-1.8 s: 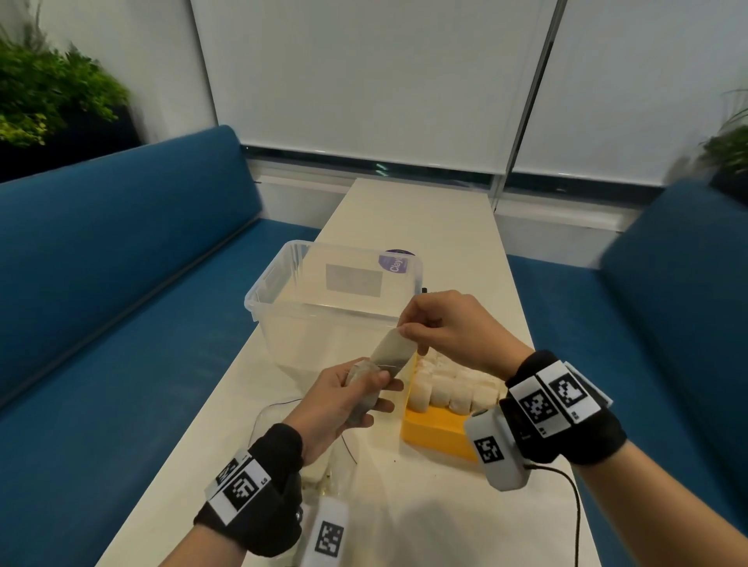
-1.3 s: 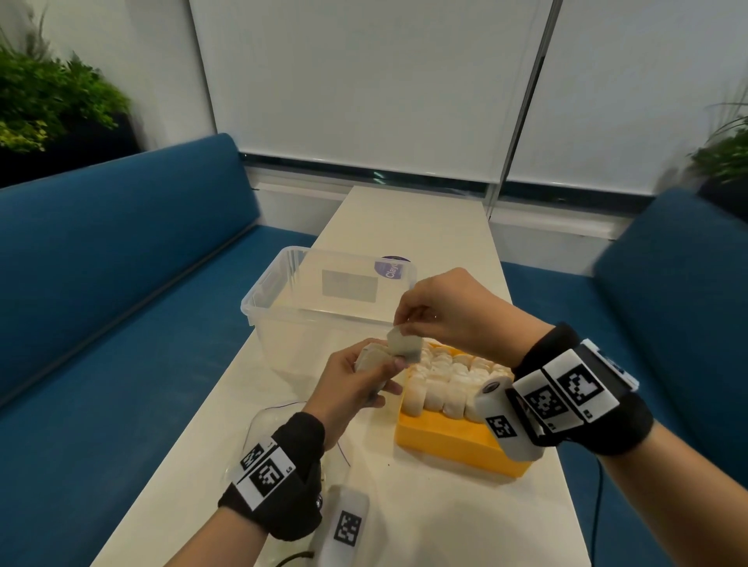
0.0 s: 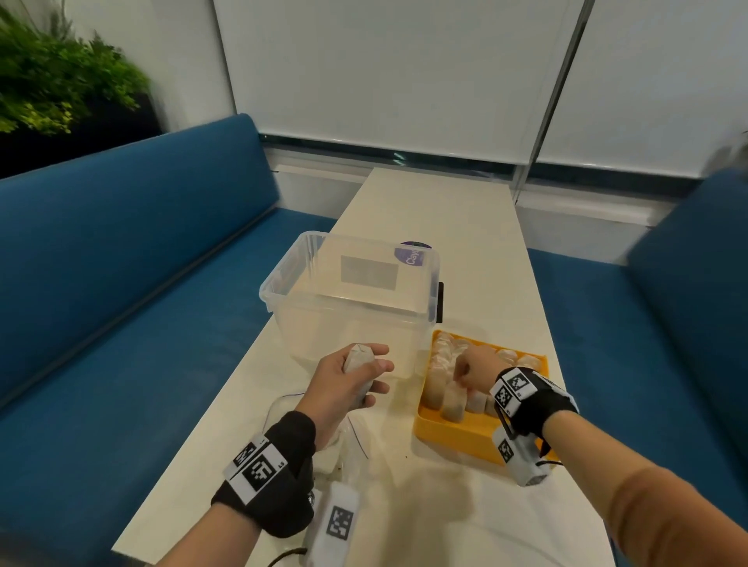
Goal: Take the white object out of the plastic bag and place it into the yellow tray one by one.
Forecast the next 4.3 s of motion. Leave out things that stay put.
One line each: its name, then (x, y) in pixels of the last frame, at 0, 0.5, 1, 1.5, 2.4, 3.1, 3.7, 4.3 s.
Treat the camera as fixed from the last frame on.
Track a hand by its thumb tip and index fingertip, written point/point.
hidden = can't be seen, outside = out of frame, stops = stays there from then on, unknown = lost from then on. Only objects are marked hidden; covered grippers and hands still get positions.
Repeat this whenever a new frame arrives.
small white sachet: hidden hidden (404, 382) (440, 355) (478, 401) stops
small white sachet: (359, 368) (368, 381) (393, 394) (399, 385) (389, 398) (443, 379) (481, 355) (503, 410)
left hand: (385, 358)/(388, 348) (349, 324)/(398, 350) (384, 319)/(434, 358) (390, 329)/(433, 361) (390, 349)/(421, 375) (433, 364)/(449, 378) (453, 383)/(452, 354) (376, 401)/(383, 389)
right hand: (462, 376)/(458, 378) (448, 339)/(440, 339) (411, 369)/(408, 364) (449, 339)/(449, 334) (485, 375)/(477, 374) (439, 356)/(441, 357) (490, 335)/(482, 335) (509, 388)/(502, 390)

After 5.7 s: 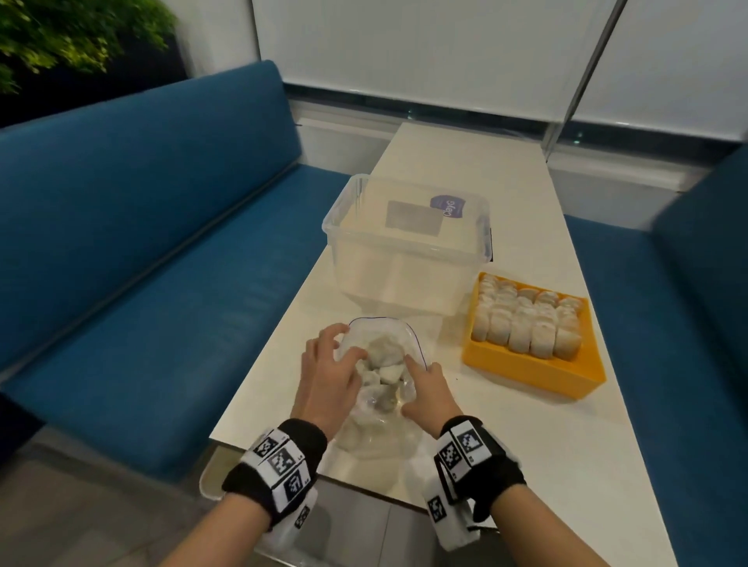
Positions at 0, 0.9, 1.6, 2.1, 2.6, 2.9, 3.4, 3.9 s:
clear plastic zip bag: (380, 397) (378, 394) (409, 382) stops
small white sachet: hidden hidden hidden hidden hidden (416, 297) (458, 269) (557, 290)
small white sachet: hidden hidden (395, 324) (395, 348) (403, 325) (398, 321) (425, 302) (464, 313)
left hand: (352, 377)/(366, 361) (380, 347)/(379, 349) (387, 318)/(387, 317) (396, 298)/(422, 328) (401, 298)/(419, 301) (396, 288)/(412, 297) (449, 290)/(448, 282) (490, 301)/(485, 291)
right hand: (408, 406)/(403, 355) (402, 404)/(403, 358) (388, 327)/(391, 316) (397, 338)/(384, 322) (406, 303)/(412, 306) (422, 272)/(424, 270) (457, 239)/(453, 236) (571, 273)/(567, 274)

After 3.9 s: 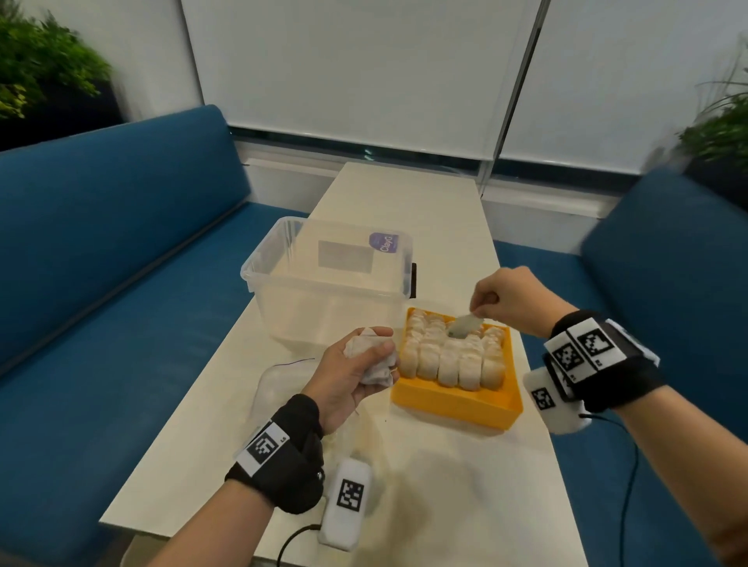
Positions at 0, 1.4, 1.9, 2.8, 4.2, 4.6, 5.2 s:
small white sachet: hidden (413, 350) (436, 322) (463, 363) hidden hidden hidden
small white sachet: hidden hidden hidden hidden (390, 356) (419, 334) (409, 327)
small white sachet: (370, 358) (417, 365) (404, 352) (382, 353) (393, 374) (386, 366) (380, 350)
left hand: (394, 344)/(392, 333) (401, 307)/(438, 326) (430, 335)/(431, 333) (408, 342)/(407, 336) (366, 308)/(412, 331) (411, 346)/(415, 342) (406, 338)/(401, 331)
right hand: (474, 309)/(472, 310) (425, 347)/(417, 346) (445, 313)/(443, 310) (470, 346)/(466, 349) (396, 334)/(393, 335) (434, 313)/(422, 312) (418, 313)/(412, 308)

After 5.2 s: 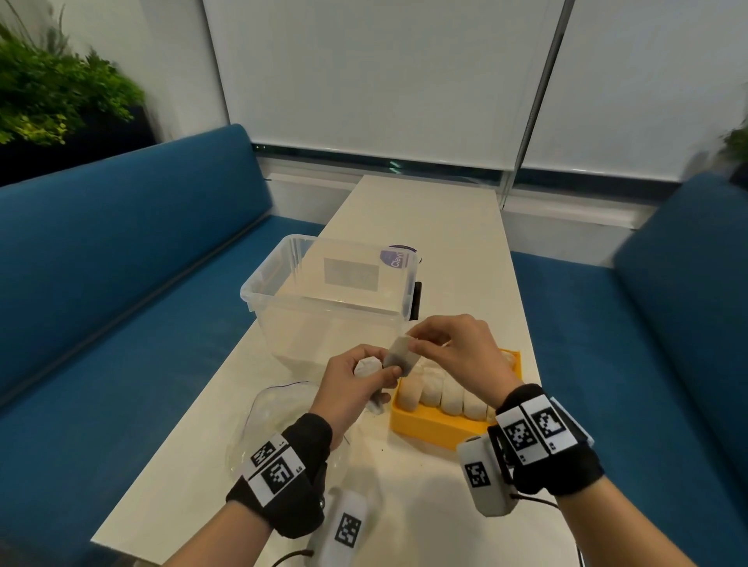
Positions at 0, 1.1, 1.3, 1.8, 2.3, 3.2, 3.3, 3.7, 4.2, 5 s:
small white sachet: (401, 355) (413, 389) (410, 390) hidden hidden hidden hidden hidden hidden hidden
small white sachet: hidden hidden hidden (375, 393) (410, 381) (423, 370) (436, 370) (444, 354) (450, 405) (453, 405)
small white sachet: (370, 379) (334, 410) (339, 405) (376, 420) (373, 427) (384, 418) (390, 423) (393, 414) (364, 421) (387, 398)
left hand: (398, 367)/(395, 359) (350, 373)/(354, 376) (336, 355)/(360, 373) (355, 339)/(405, 370) (398, 390)/(400, 380) (397, 370)/(413, 370) (398, 363)/(421, 372) (417, 384)/(423, 367) (381, 381)/(391, 376) (374, 351)/(400, 366)
right hand: (410, 341)/(405, 335) (438, 381)/(435, 381) (434, 367)/(433, 361) (378, 381)/(370, 376) (423, 355)/(412, 354) (439, 349)/(433, 347) (440, 351)/(432, 350) (452, 340)/(448, 328) (454, 388)/(451, 388) (406, 380)/(400, 381)

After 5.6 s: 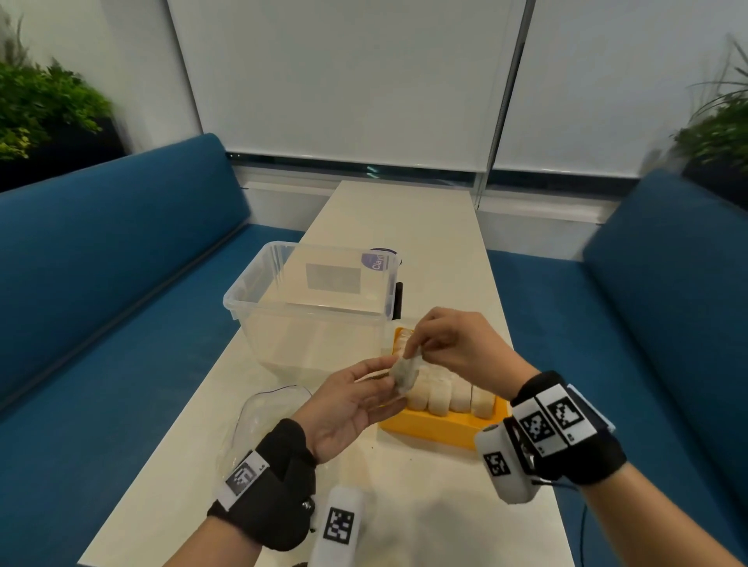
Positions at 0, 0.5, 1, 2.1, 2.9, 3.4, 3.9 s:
clear plastic zip bag: (264, 430) (264, 430) (264, 430) (264, 430) (241, 479) (268, 473) (273, 479)
small white sachet: (404, 372) (415, 350) (455, 354) hidden hidden hidden hidden
left hand: (393, 382)/(402, 363) (398, 365)/(398, 347) (391, 371)/(395, 360) (266, 417)/(278, 415) (270, 438)/(285, 433) (294, 435)/(302, 414) (297, 452)/(302, 439)
right hand: (421, 354)/(406, 357) (422, 326)/(416, 326) (460, 337)/(452, 336) (408, 377)/(400, 374) (298, 463)/(324, 426) (308, 476)/(329, 428) (300, 481)/(328, 434)

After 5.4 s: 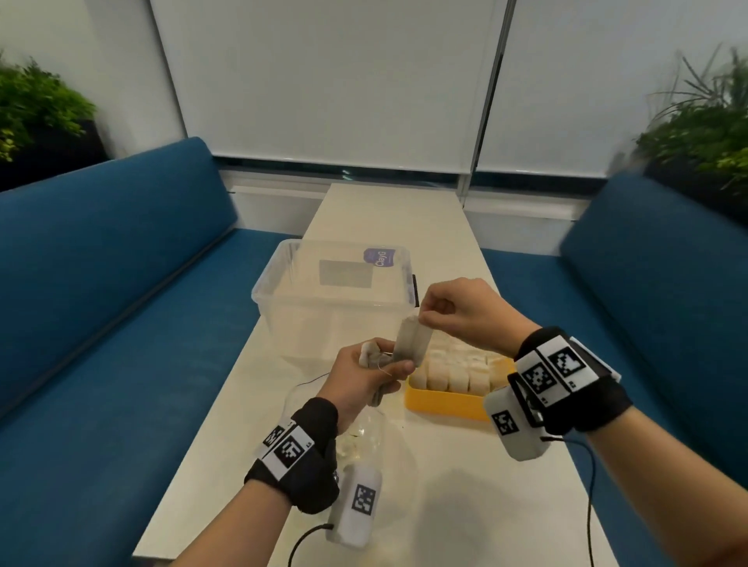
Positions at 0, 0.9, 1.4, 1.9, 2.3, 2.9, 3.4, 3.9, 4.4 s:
small white sachet: (411, 340) (512, 326) (513, 382) stops
small white sachet: hidden hidden hidden hidden hidden (468, 319) (487, 289) (502, 276) (499, 301)
small white sachet: (372, 365) (445, 367) (432, 375) (434, 385) (447, 358) (446, 324) (454, 306) (457, 293) (438, 316)
left hand: (413, 366)/(408, 355) (480, 349)/(469, 341) (464, 357)/(455, 350) (431, 331)/(446, 351) (422, 311)/(455, 330) (472, 319)/(475, 317) (493, 306)/(484, 298) (492, 296)/(491, 285) (469, 318)/(465, 311)
right hand: (419, 313)/(422, 317) (502, 324)/(494, 314) (502, 371)/(500, 371) (499, 342)/(487, 342) (456, 390)/(446, 364) (486, 335)/(478, 324) (504, 268)/(499, 268) (511, 255)/(500, 252) (503, 276)/(493, 278)

